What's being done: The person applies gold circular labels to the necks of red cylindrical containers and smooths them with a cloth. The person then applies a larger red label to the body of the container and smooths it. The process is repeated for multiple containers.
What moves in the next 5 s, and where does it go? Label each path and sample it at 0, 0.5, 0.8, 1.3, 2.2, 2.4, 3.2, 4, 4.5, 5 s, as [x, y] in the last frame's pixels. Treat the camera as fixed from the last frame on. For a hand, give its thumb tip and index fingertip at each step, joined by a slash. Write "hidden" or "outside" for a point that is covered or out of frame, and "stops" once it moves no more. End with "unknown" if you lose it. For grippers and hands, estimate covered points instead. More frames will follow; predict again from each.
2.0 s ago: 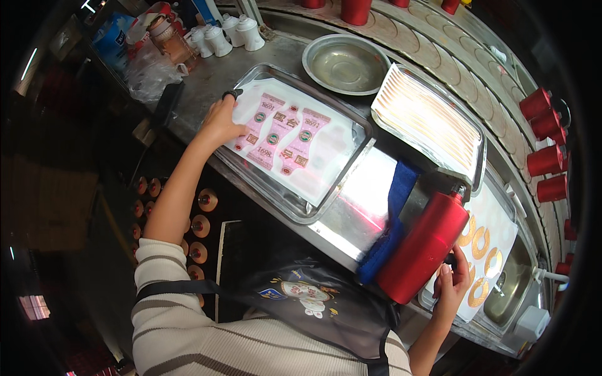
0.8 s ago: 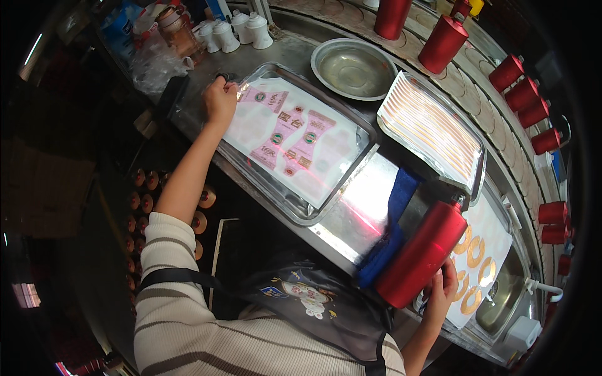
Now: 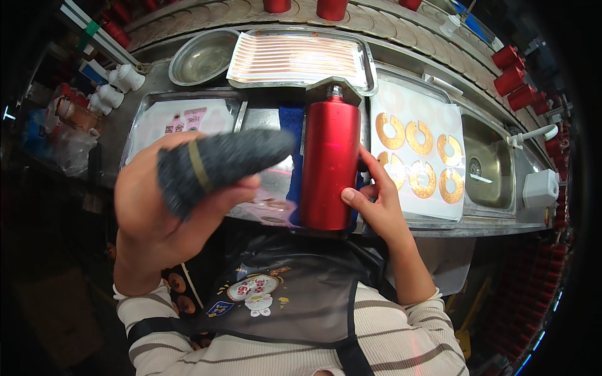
pink decal with gold lettering: [266, 199] [329, 167] [329, 167] [333, 170] [334, 169] stops
left hand: [245, 192]/[247, 155] [331, 118]/[321, 110] [306, 112]/[303, 80] [328, 216]/[322, 151] [331, 215]/[328, 148] [330, 214]/[328, 147] [318, 202]/[304, 139] [323, 212]/[318, 141] [324, 217]/[316, 142] [325, 210]/[317, 141]
right hand: [342, 194]/[359, 146] [327, 209]/[331, 165] [329, 211]/[336, 162] [335, 202]/[344, 142] [331, 188]/[339, 126] [332, 189]/[339, 128] [351, 185]/[362, 132] [340, 209]/[347, 138] [340, 216]/[348, 140] [341, 197]/[354, 128]

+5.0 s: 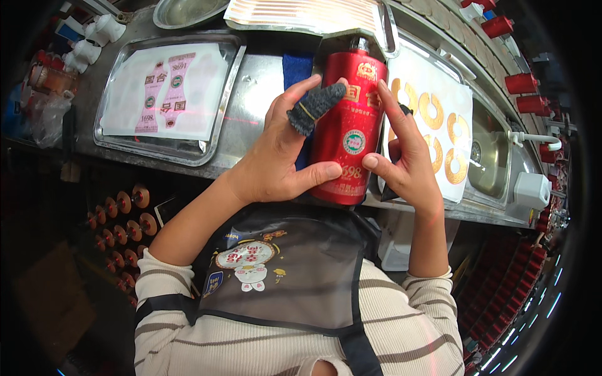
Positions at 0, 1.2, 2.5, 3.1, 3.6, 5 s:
dark blue squeegee card: hidden [406, 64] [367, 191] [409, 122] [417, 110] [394, 51]
left hand: [337, 174]/[338, 95] [346, 200]/[319, 98] [335, 183]/[307, 125] [339, 188]/[309, 125] [337, 194]/[318, 119] [339, 188]/[323, 118]
right hand: [358, 161]/[378, 87] [401, 53]/[409, 37] [366, 180]/[380, 174] [409, 104]/[419, 108] [410, 93]/[421, 89] [375, 50]/[385, 39]

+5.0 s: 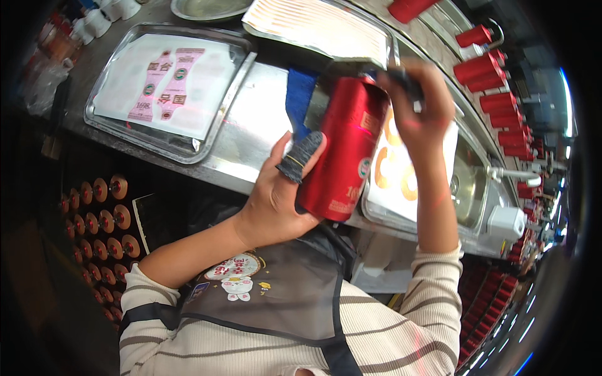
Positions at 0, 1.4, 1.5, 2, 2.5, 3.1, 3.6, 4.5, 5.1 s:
pink decal with gold lettering: [365, 156] [350, 148] [361, 150] [371, 152] [358, 152] stops
dark blue squeegee card: [400, 85] [357, 207] [376, 157] [394, 163] [376, 167] [372, 196] [402, 130] [377, 263] [367, 259]
thin gold strip decal: hidden hidden hidden hidden hidden hidden [360, 38] [332, 210] [327, 207]
left hand: [326, 206]/[324, 137] [312, 230]/[320, 199] [316, 222]/[320, 181] [355, 150]/[352, 94] [349, 139]/[335, 105] [259, 20]/[233, 22] [333, 13]/[321, 2] [292, 198]/[283, 163] [293, 192]/[287, 160]
right hand: [382, 80]/[394, 72] [357, 198]/[369, 195] [374, 148]/[383, 150] [400, 149]/[405, 139] [363, 163]/[382, 136] [381, 167]/[382, 153] [400, 83]/[402, 57] [369, 217]/[366, 221] [361, 214]/[359, 219]

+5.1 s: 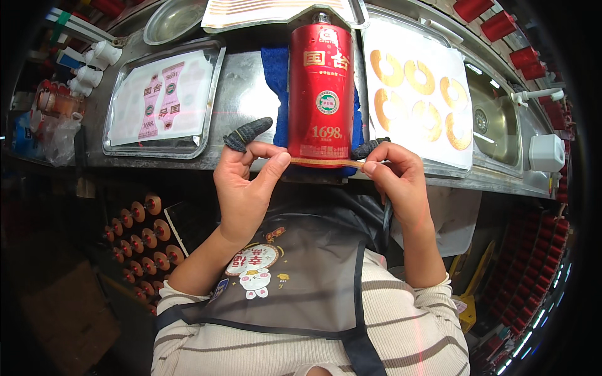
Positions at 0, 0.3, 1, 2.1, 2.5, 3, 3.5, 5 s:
red cylindrical bottle: [321, 95] [321, 95] [321, 95] [322, 96] [322, 96] [322, 96] [320, 96] [333, 89]
pink decal with gold lettering: [327, 90] [327, 90] [327, 90] [329, 90] [328, 91] [328, 91] [327, 91] [343, 86]
dark blue squeegee card: [387, 212] hidden hidden hidden [393, 197] [359, 215] hidden [375, 207]
left hand: [284, 156]/[269, 127] [284, 156]/[271, 131] [286, 154]/[274, 132] [312, 164]/[285, 107] [309, 163]/[283, 110] [313, 161]/[287, 110] [313, 162]/[287, 111] [332, 198]/[322, 163]
right hand: [366, 164]/[366, 170] [361, 165]/[364, 169] [361, 163]/[362, 169] [355, 163]/[359, 166] [384, 154]/[376, 140] [340, 160]/[358, 137] [342, 160]/[357, 134] [357, 155]/[369, 130]

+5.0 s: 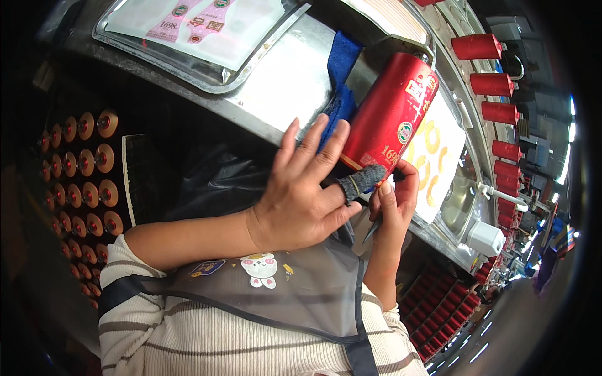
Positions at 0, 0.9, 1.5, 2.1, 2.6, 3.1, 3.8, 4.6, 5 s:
red cylindrical bottle: [390, 115] [383, 113] [393, 110] [377, 113] [381, 114] [388, 116] [379, 114] stops
pink decal with gold lettering: [408, 122] [395, 114] [398, 110] [364, 98] [369, 99] [376, 102] hidden hidden hidden
thin gold strip decal: [356, 164] [360, 172] [354, 173] [349, 173] [356, 178] [352, 177] [348, 175] [351, 177] [353, 178]
left hand: [351, 210]/[354, 173] [328, 197]/[338, 166] [370, 180]/[368, 166] [301, 185]/[316, 159] [308, 179]/[338, 165] [357, 189]/[359, 181] [310, 181]/[329, 163] [330, 177]/[350, 140] [321, 181]/[340, 164]
right hand: [381, 180]/[391, 161] [373, 175]/[385, 157] [374, 186]/[375, 169] [372, 199]/[380, 194] [376, 194]/[380, 194] [374, 182]/[375, 184] [375, 189]/[376, 191] [370, 193]/[373, 191] [373, 187]/[374, 189]

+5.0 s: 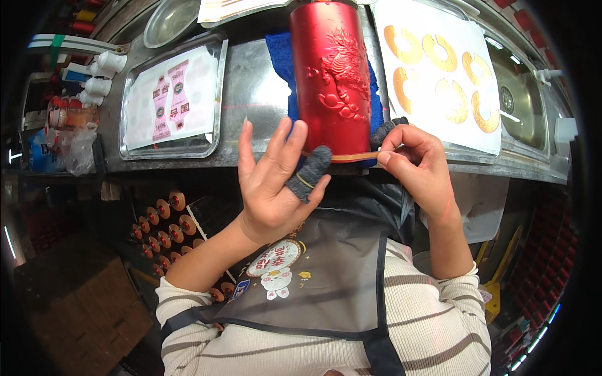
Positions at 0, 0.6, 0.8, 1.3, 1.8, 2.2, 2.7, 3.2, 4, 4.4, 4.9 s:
dark blue squeegee card: hidden hidden [400, 209] [404, 202] [395, 207] [369, 208] [384, 206] [377, 200] [355, 194] [370, 201] hidden
thin gold strip decal: [347, 157] [344, 158] [342, 159] [368, 154] [346, 158] [333, 159] [337, 159] [340, 159] [361, 156] hidden hidden
left hand: [318, 177]/[317, 154] [334, 164]/[319, 121] [314, 182]/[303, 153] [329, 170]/[341, 159] [332, 167]/[319, 130] [313, 180]/[309, 156] [324, 179]/[317, 173] [337, 166]/[325, 121] [318, 177]/[319, 160] [326, 170]/[336, 160] [332, 157]/[342, 122]
right hand: [378, 154]/[382, 156] [378, 159]/[379, 160] [377, 158]/[380, 161] [382, 156]/[382, 157] [374, 155]/[376, 158] [347, 160]/[376, 146] [369, 154]/[378, 139] [353, 178]/[371, 138] [343, 151]/[365, 119] [375, 149]/[371, 123] [350, 182]/[343, 167]

